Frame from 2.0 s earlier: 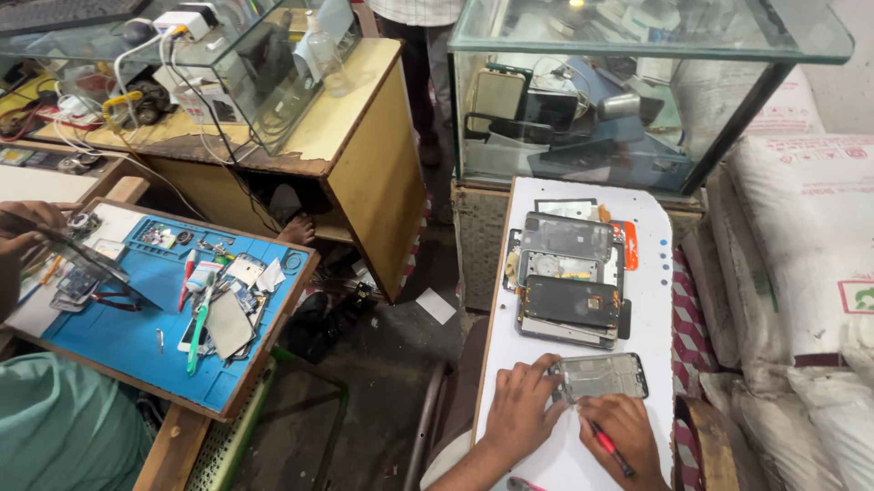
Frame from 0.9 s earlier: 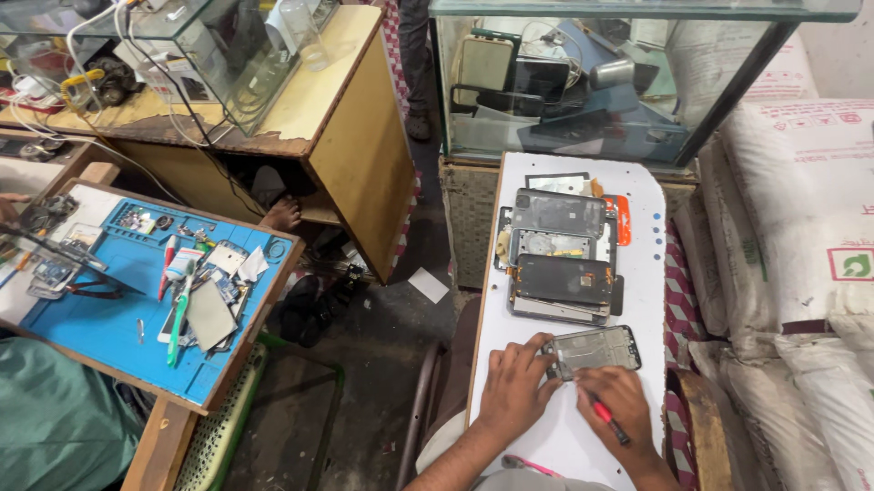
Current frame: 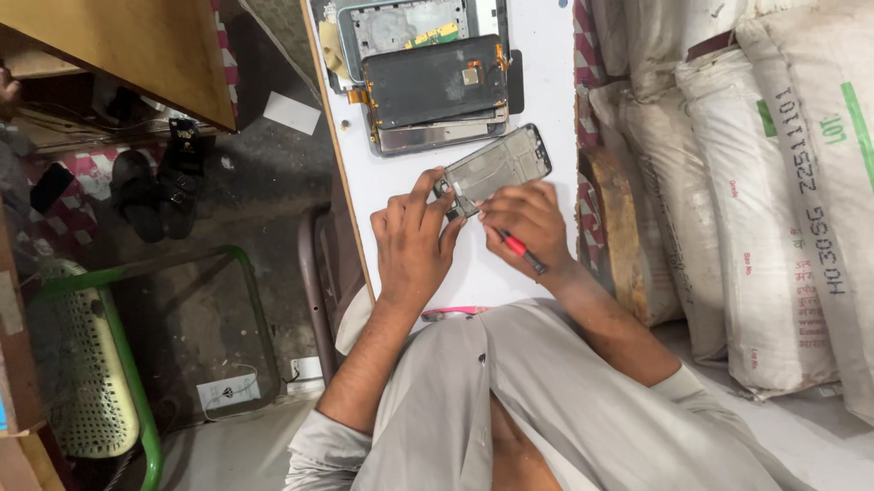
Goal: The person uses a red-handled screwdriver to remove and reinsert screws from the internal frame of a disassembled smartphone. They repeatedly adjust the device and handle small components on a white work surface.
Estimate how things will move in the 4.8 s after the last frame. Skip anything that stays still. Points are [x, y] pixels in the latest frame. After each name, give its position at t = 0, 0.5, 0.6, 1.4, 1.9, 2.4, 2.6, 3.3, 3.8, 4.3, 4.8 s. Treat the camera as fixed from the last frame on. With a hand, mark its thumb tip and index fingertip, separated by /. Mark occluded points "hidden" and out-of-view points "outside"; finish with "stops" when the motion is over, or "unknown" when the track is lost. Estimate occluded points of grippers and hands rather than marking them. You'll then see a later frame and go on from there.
red-handled screwdriver: [515, 245] [513, 229] [516, 230] [516, 224] [517, 226] [527, 227] [524, 226] [524, 235] stops
right hand: [488, 226]/[487, 222] [484, 212]/[481, 205] [484, 214]/[481, 210] [484, 204]/[481, 199] [487, 217]/[483, 210] [495, 219]/[491, 210] [494, 219]/[490, 210] [493, 227]/[491, 218] stops

